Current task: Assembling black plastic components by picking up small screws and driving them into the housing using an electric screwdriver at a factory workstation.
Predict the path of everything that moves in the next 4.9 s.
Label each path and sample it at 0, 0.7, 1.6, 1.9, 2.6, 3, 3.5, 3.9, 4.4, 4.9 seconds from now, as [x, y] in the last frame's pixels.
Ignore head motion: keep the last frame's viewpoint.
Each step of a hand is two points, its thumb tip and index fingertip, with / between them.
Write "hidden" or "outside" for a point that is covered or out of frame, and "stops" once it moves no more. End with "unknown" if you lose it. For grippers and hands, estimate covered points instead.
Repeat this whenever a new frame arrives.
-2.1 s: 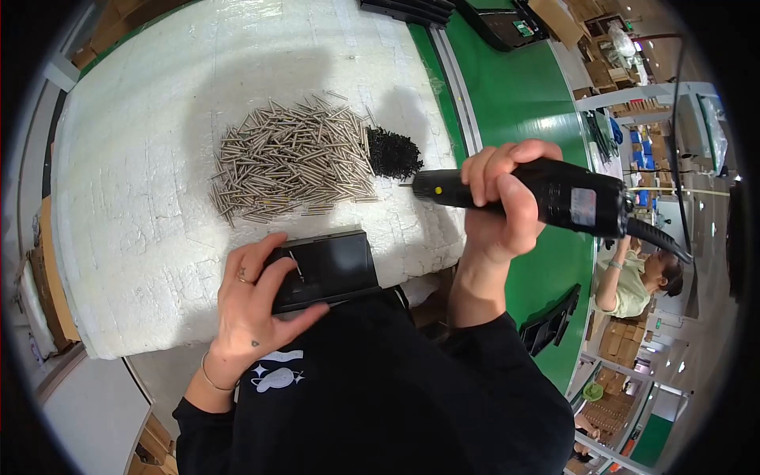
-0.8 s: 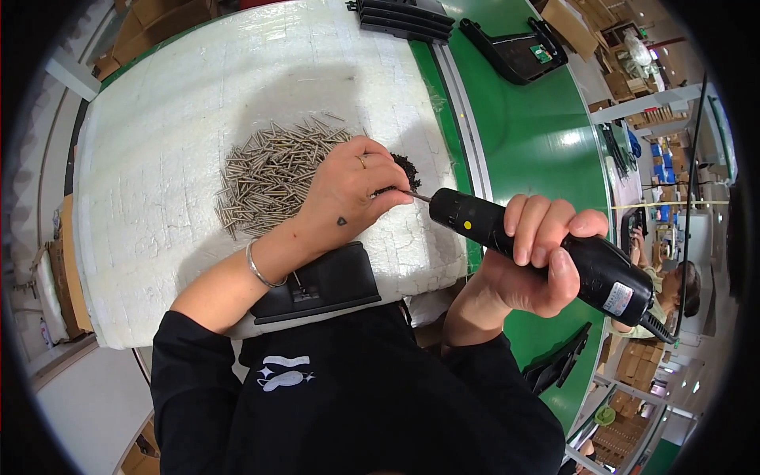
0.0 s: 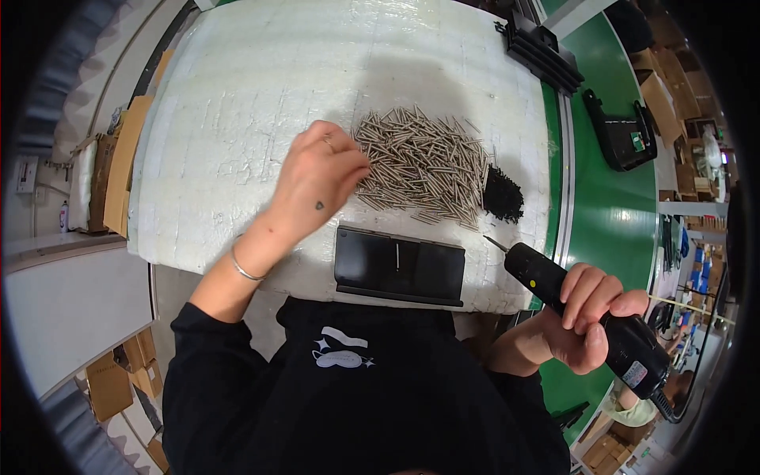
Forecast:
black electric screwdriver: [584, 313] [547, 320] [505, 310] [489, 305] [588, 267] [597, 278] [588, 333] [574, 336] [564, 304] [563, 305]
black plastic housing: [399, 267] [399, 267] [405, 270] [405, 272] [411, 277] [404, 265] [398, 266] stops
thin metal spring: hidden hidden hidden hidden hidden hidden hidden hidden [348, 184] [327, 170]
left hand: [365, 178]/[370, 165] [400, 257]/[405, 247] [399, 254]/[402, 245] [399, 258]/[400, 251] [377, 306]/[412, 258] [388, 259]/[397, 233] [458, 254]/[471, 245] [443, 265]/[458, 254] [340, 186]/[343, 175] [310, 179]/[309, 175]
right hand: [593, 330]/[621, 308] [529, 347]/[575, 315] [468, 327]/[499, 309] [435, 317]/[468, 291] [584, 255]/[600, 232] [597, 271]/[617, 252] [595, 373]/[627, 348] [590, 384]/[628, 354] [579, 329]/[601, 293] [575, 328]/[599, 296]

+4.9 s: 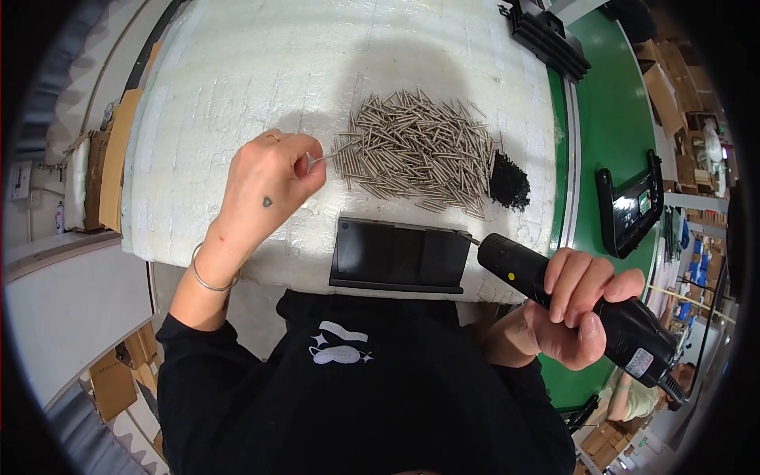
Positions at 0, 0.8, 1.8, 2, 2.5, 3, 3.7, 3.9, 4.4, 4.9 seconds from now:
black electric screwdriver: [577, 302] [524, 300] [486, 284] [477, 284] [618, 252] [615, 261] [628, 302] [622, 311] [603, 298] [600, 302]
thin metal spring: [325, 157] [396, 231] [398, 235] [398, 233] hidden hidden [398, 250] stops
left hand: [308, 166]/[306, 162] [382, 248]/[385, 236] [389, 260]/[399, 248] [392, 259]/[401, 248] [399, 287]/[415, 240] [440, 253]/[462, 218] [516, 216]/[518, 202] [511, 232]/[510, 215] [354, 111]/[358, 107] [326, 123]/[321, 119]
right hand: [588, 326]/[614, 294] [492, 326]/[540, 299] [436, 302]/[471, 269] [424, 298]/[461, 263] [622, 239]/[637, 215] [617, 248]/[633, 230] [639, 326]/[662, 299] [635, 338]/[655, 315] [617, 317]/[641, 289] [613, 316]/[637, 286]

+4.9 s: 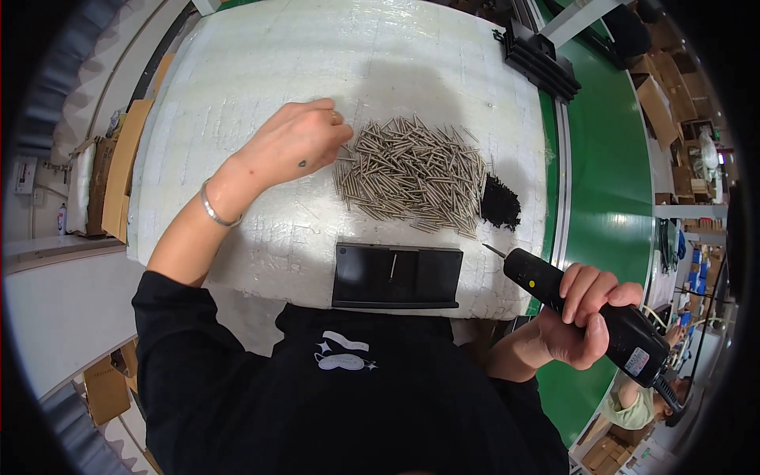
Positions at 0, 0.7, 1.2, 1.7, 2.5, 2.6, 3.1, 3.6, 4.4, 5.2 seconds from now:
black electric screwdriver: [584, 311] [533, 312] [521, 307] [501, 314] [552, 306] [572, 306] [592, 305] [593, 292] [583, 284] [594, 293]
black plastic housing: [398, 275] [398, 275] [405, 277] [406, 277] [404, 276] [402, 277] [394, 252] [390, 245] [202, 163] [202, 163]
black plastic housing: hidden hidden hidden hidden hidden hidden hidden hidden [565, 48] [550, 79]
thin metal spring: [393, 266] [393, 266] [393, 266] [393, 266] [393, 266] [393, 266] [377, 258] [361, 250] hidden hidden
thin metal spring: [347, 148] [407, 254] [408, 253] [410, 254] [406, 269] [408, 260] [392, 251] [377, 243] hidden hidden
left hand: [329, 146]/[324, 143] [396, 258]/[398, 253] [397, 258]/[399, 251] [400, 262]/[401, 256] [399, 290]/[411, 260] [386, 302]/[414, 257] [378, 273]/[393, 237] [363, 282]/[376, 207] [495, 69]/[496, 40] [522, 108]/[530, 51]
right hand: [597, 323]/[621, 294] [509, 331]/[553, 304] [491, 328]/[534, 298] [462, 338]/[491, 322] [551, 332]/[591, 290] [591, 328]/[624, 291] [609, 311]/[628, 282] [606, 297]/[624, 269] [568, 266]/[582, 255] [580, 279]/[590, 267]

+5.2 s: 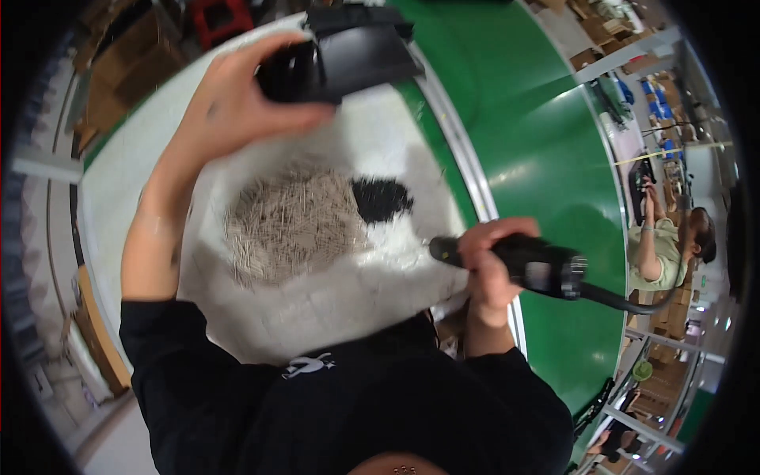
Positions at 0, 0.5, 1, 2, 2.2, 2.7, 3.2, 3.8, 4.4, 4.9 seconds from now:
black electric screwdriver: [511, 259] [472, 250] [467, 242] [494, 312] [485, 323] [454, 351] [425, 340] [361, 383] [333, 383] [300, 398]
black plastic housing: [338, 65] [325, 341] stops
thin metal spring: hidden hidden hidden hidden hidden hidden [237, 257] [302, 336] stops
left hand: [323, 123]/[303, 53] [332, 365]/[299, 319] [342, 302]/[335, 276] [371, 269]/[363, 262] [369, 275]/[359, 268] [351, 301]/[377, 291] [232, 263]/[227, 253] [296, 344]/[291, 341] [298, 340]/[292, 337] [308, 342]/[300, 341]
right hand: [483, 257]/[495, 231] [460, 243]/[473, 209] [454, 234]/[462, 198] [518, 336]/[536, 294] [515, 354]/[533, 315] [476, 382]/[502, 350] [449, 361]/[462, 324] [367, 420]/[383, 395] [336, 411]/[341, 391] [300, 414]/[293, 400]

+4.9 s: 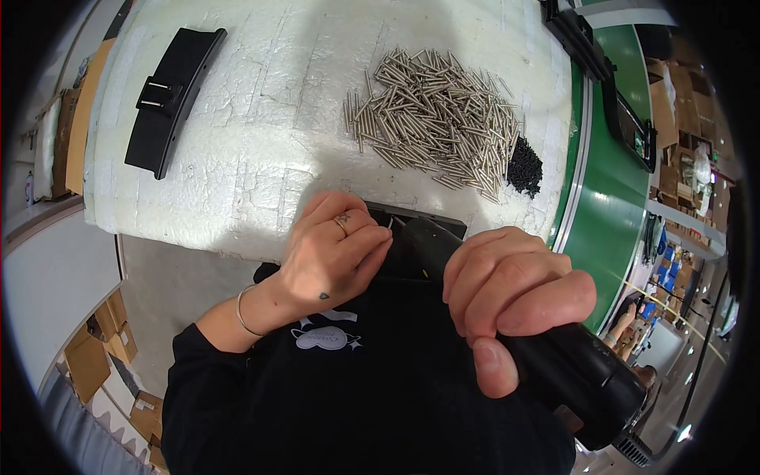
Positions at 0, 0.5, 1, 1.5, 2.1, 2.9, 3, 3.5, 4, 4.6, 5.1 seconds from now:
black electric screwdriver: [518, 323] [604, 309] [612, 253] [624, 286] [626, 328] [604, 313] [604, 313] [602, 315] [580, 321] [567, 316] [556, 320]
black plastic housing: [398, 243] [398, 247] [421, 244] stops
thin metal spring: [389, 224] [384, 229] [404, 234] [425, 239] [425, 239] [425, 239] [425, 239] [425, 239] [425, 239] hidden hidden
thin metal spring: hidden hidden hidden hidden hidden [363, 107] [354, 108] [352, 123] [433, 216] [427, 219] [431, 222]
left hand: [380, 241]/[382, 234] [377, 258]/[385, 235] [402, 278]/[445, 232] [501, 203]/[513, 191] [537, 193]/[538, 199] [356, 110]/[349, 103] [355, 107]/[344, 100] [355, 131]/[355, 123] [415, 221]/[427, 210] [410, 223]/[420, 213] [412, 229]/[422, 223]
right hand: [463, 347]/[515, 323] [580, 329]/[613, 300] [615, 239]/[629, 224] [629, 287]/[648, 266] [634, 364]/[655, 349] [616, 345]/[638, 326] [615, 344]/[638, 324] [612, 341]/[639, 321] [564, 349]/[607, 328] [542, 339]/[584, 324] [520, 341]/[555, 328]

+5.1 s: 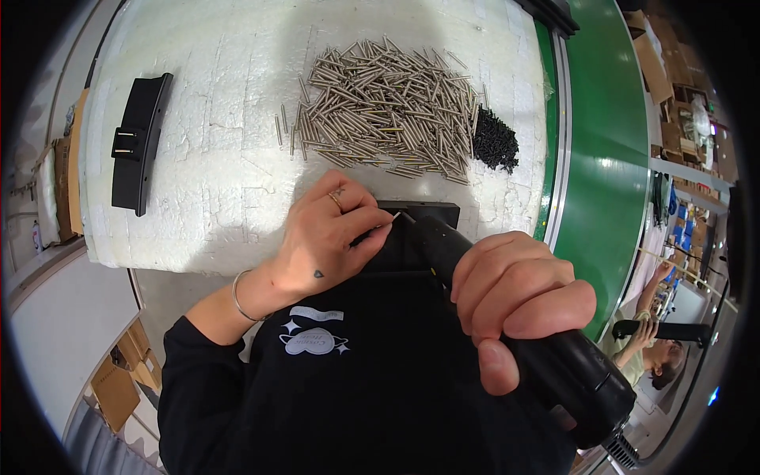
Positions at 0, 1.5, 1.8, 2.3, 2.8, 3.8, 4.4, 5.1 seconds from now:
black electric screwdriver: [518, 318] [607, 232] [625, 256] [634, 289] [621, 327] [604, 322] [566, 333] [498, 323]
black plastic housing: [392, 240] [378, 232] [375, 237] stops
thin metal spring: hidden hidden hidden hidden hidden [291, 127] [321, 168] [355, 215]
left hand: [378, 227]/[383, 220] [376, 215]/[393, 189] [487, 173]/[493, 164] [496, 154]/[497, 153] [492, 157]/[501, 178] [289, 144]/[298, 132] [278, 165]/[280, 161] [334, 233]/[341, 220]
right hand: [475, 345]/[514, 329] [607, 210]/[623, 194] [628, 250]/[648, 226] [642, 322]/[669, 297] [632, 376]/[662, 351] [616, 369]/[644, 351] [572, 389]/[616, 362] [465, 355]/[514, 329]

